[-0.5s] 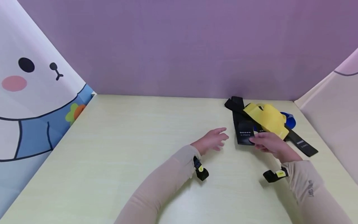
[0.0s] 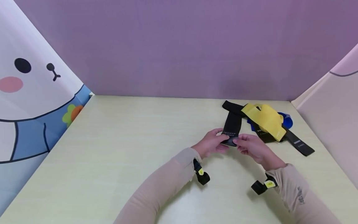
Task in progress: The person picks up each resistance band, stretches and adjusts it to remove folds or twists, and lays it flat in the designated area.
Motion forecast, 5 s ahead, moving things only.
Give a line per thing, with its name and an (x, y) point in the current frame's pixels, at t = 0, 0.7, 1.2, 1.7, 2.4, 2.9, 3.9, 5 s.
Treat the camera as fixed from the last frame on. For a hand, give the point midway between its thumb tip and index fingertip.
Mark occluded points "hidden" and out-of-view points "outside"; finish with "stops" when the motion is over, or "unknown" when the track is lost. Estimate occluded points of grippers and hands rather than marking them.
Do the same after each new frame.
black resistance band: (234, 121) (230, 125) (225, 132) (217, 142) (202, 143) (197, 144) (182, 139) (127, 141)
left hand: (225, 133) (217, 138) (212, 143) (203, 155) (191, 122) (184, 112) (175, 103) (124, 100)
right hand: (234, 142) (228, 138) (229, 129) (227, 123) (208, 124) (202, 130) (183, 155) (131, 170)

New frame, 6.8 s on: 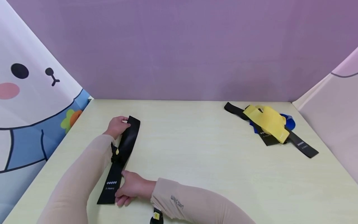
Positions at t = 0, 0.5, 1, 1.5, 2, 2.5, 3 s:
yellow resistance band: (274, 123) (274, 123) (274, 123) (274, 123) (274, 123) (274, 120) (265, 126)
yellow resistance band: (255, 114) (255, 114) (255, 114) (255, 114) (255, 114) (255, 114) (266, 113)
left hand: (128, 122) (127, 123) (154, 118) (188, 116) (204, 118) (225, 124) (239, 136)
right hand: (116, 186) (135, 172) (183, 142) (220, 135) (259, 126) (269, 126) (263, 128)

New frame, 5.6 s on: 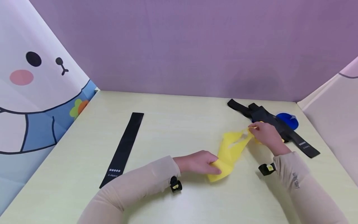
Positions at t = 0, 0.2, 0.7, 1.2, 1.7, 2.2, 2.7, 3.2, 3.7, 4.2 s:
yellow resistance band: (228, 155) (227, 152) (223, 145) (217, 145) (208, 146) (200, 143) (210, 141) (217, 123) (218, 123) (207, 132)
left hand: (215, 173) (210, 173) (206, 151) (210, 140) (206, 116) (204, 110) (205, 111) (210, 144) (206, 154) (191, 164)
right hand: (248, 129) (248, 120) (234, 114) (228, 115) (217, 123) (217, 116) (216, 117) (226, 93) (233, 83) (221, 87)

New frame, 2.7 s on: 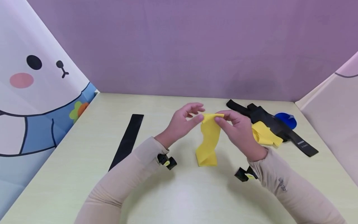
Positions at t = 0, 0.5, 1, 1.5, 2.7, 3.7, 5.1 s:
yellow resistance band: (209, 141) (216, 123) (217, 122) (206, 132) (157, 144) (148, 152) (148, 151)
left hand: (204, 111) (209, 143) (205, 154) (191, 164) (146, 169) (133, 187) (142, 169)
right hand: (215, 117) (223, 93) (231, 83) (219, 88) (164, 106) (154, 119) (201, 120)

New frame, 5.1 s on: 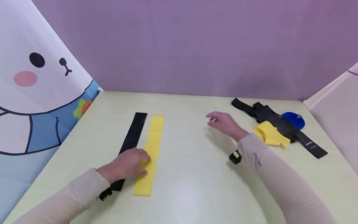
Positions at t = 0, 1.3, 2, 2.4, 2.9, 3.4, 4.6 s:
yellow resistance band: (271, 134) (271, 134) (268, 134) (266, 136) (249, 147) (240, 151) (222, 153)
left hand: (146, 169) (146, 172) (154, 163) (176, 150) (223, 136) (231, 142) (200, 162)
right hand: (206, 120) (273, 137) (274, 135) (267, 128) (241, 131) (230, 140) (248, 155)

